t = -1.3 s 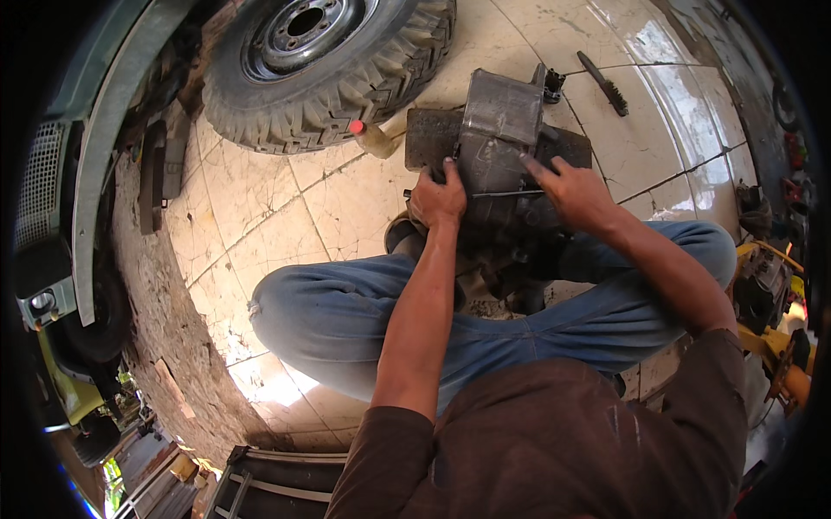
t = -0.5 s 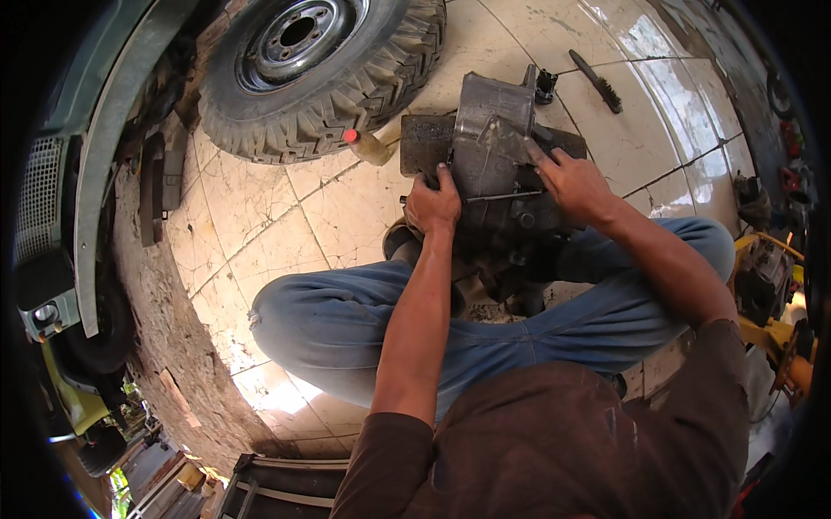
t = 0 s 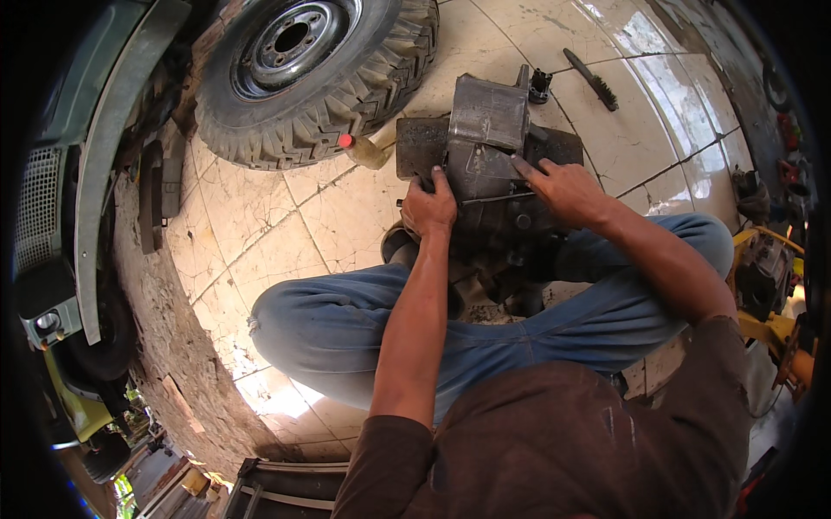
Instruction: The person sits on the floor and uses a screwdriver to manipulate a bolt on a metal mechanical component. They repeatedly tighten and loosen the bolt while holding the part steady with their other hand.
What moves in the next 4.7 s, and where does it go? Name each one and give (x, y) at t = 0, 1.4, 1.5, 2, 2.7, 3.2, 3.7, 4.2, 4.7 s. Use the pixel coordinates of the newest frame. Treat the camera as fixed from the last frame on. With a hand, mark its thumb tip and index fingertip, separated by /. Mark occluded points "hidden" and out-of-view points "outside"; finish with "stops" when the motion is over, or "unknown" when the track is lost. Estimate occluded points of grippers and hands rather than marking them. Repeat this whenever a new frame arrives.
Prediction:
metal scraper with flat blade: (514, 160) (499, 169) (504, 165) (490, 170) (503, 164) (504, 165) (501, 164) (507, 163) (492, 160)
right hand: (535, 189)/(514, 160) (521, 194)/(505, 170) (519, 192)/(505, 167) (507, 194)/(498, 172) (513, 188)/(509, 167) (516, 188)/(513, 167) (512, 190)/(511, 169) (514, 188)/(512, 168) (501, 183)/(497, 162)

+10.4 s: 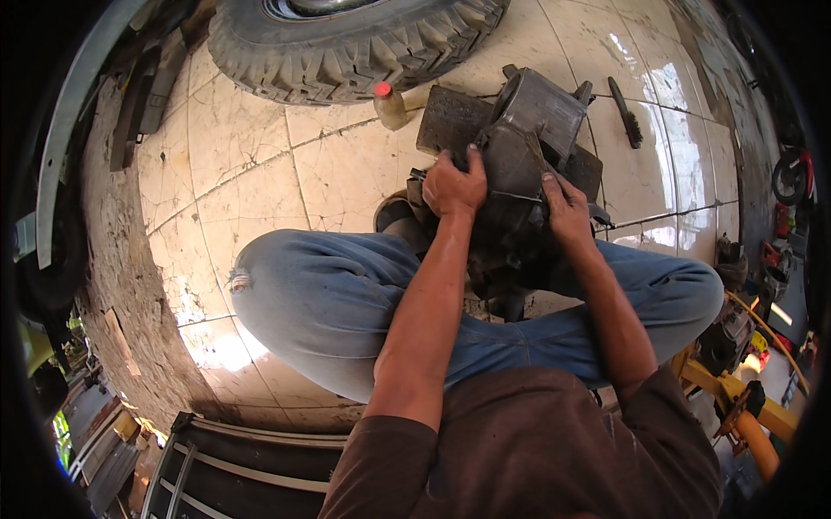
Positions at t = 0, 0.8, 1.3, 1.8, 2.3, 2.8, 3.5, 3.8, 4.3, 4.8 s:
metal scraper with flat blade: (540, 158) (540, 160) (529, 152) (531, 158) (534, 160) (521, 172) (517, 159) (515, 156) (513, 158) (524, 152)
right hand: (545, 177)/(540, 169) (542, 178)/(538, 167) (537, 172)/(534, 163) (537, 174)/(532, 168) (538, 178)/(536, 167) (525, 193)/(528, 167) (523, 177)/(525, 160) (520, 174)/(519, 162) (516, 175)/(516, 161) (530, 160)/(530, 143)

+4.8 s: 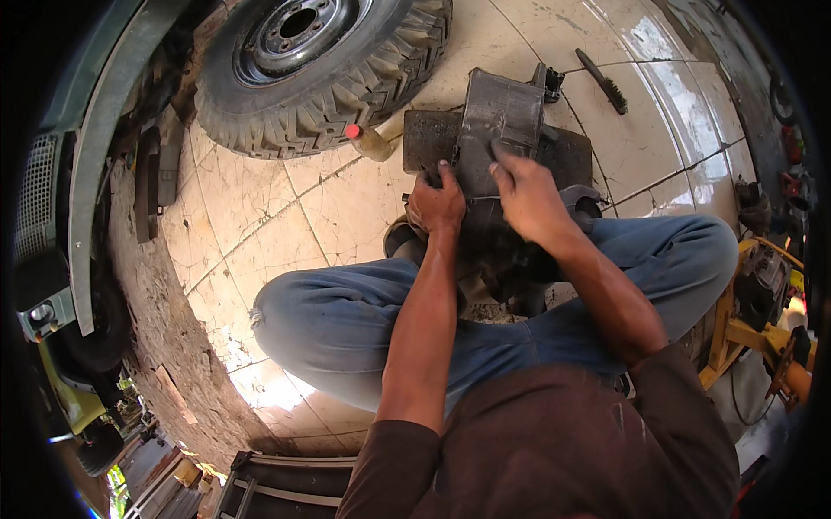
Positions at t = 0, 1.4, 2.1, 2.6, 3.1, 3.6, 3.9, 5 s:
right hand: (495, 158)/(495, 141) (486, 173)/(485, 159) (487, 175)/(487, 160) (487, 172)/(486, 154) (488, 175)/(488, 160) (490, 174)/(490, 160) (492, 173)/(491, 159) (505, 170)/(497, 161)

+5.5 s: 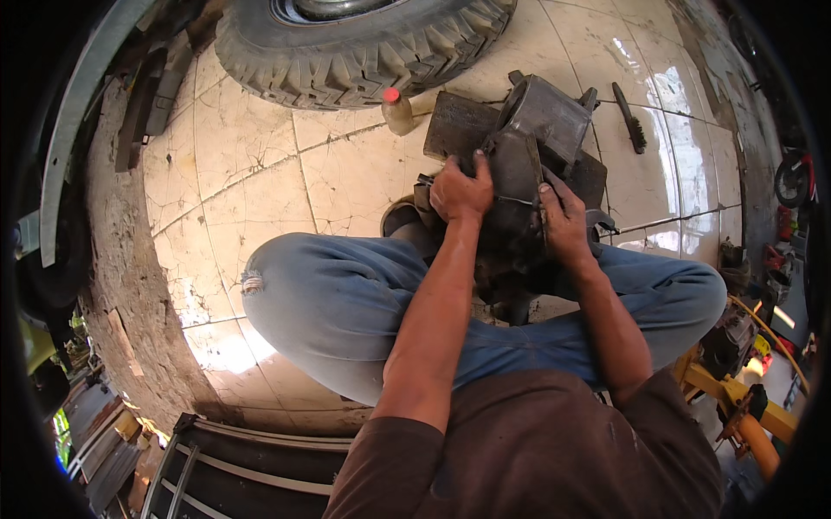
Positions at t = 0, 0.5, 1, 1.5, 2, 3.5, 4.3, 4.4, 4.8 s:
metal scraper with flat blade: (538, 166) (532, 161) (532, 158) (541, 160) (552, 169) (514, 178) (512, 170) stops
right hand: (544, 187)/(537, 170) (539, 185)/(533, 170) (533, 178)/(527, 163) (551, 180)/(542, 169) (563, 191)/(560, 178) (517, 200)/(519, 183) (517, 195)/(518, 176) stops

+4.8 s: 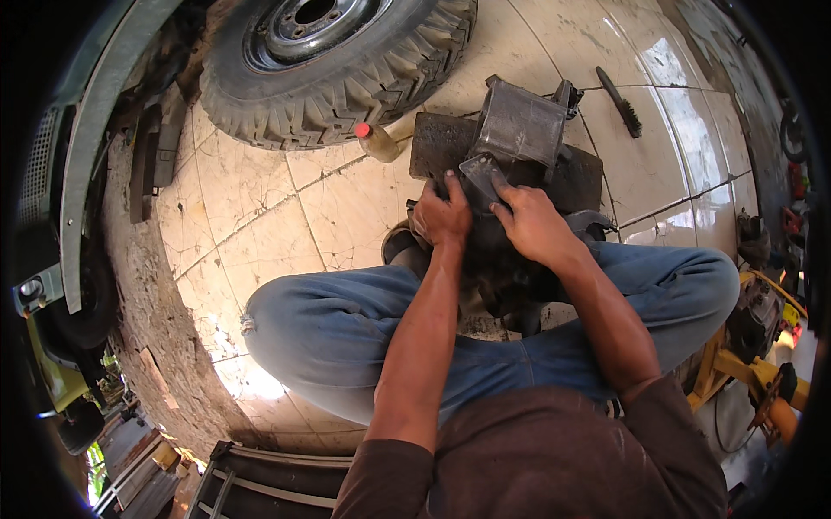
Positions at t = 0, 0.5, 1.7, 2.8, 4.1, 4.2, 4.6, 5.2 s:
metal scraper with flat blade: (490, 186) (488, 188) (512, 179) (522, 174) stops
right hand: (497, 208)/(498, 188) (495, 210)/(494, 183) (516, 206)/(516, 183) (521, 199)/(524, 179) stops

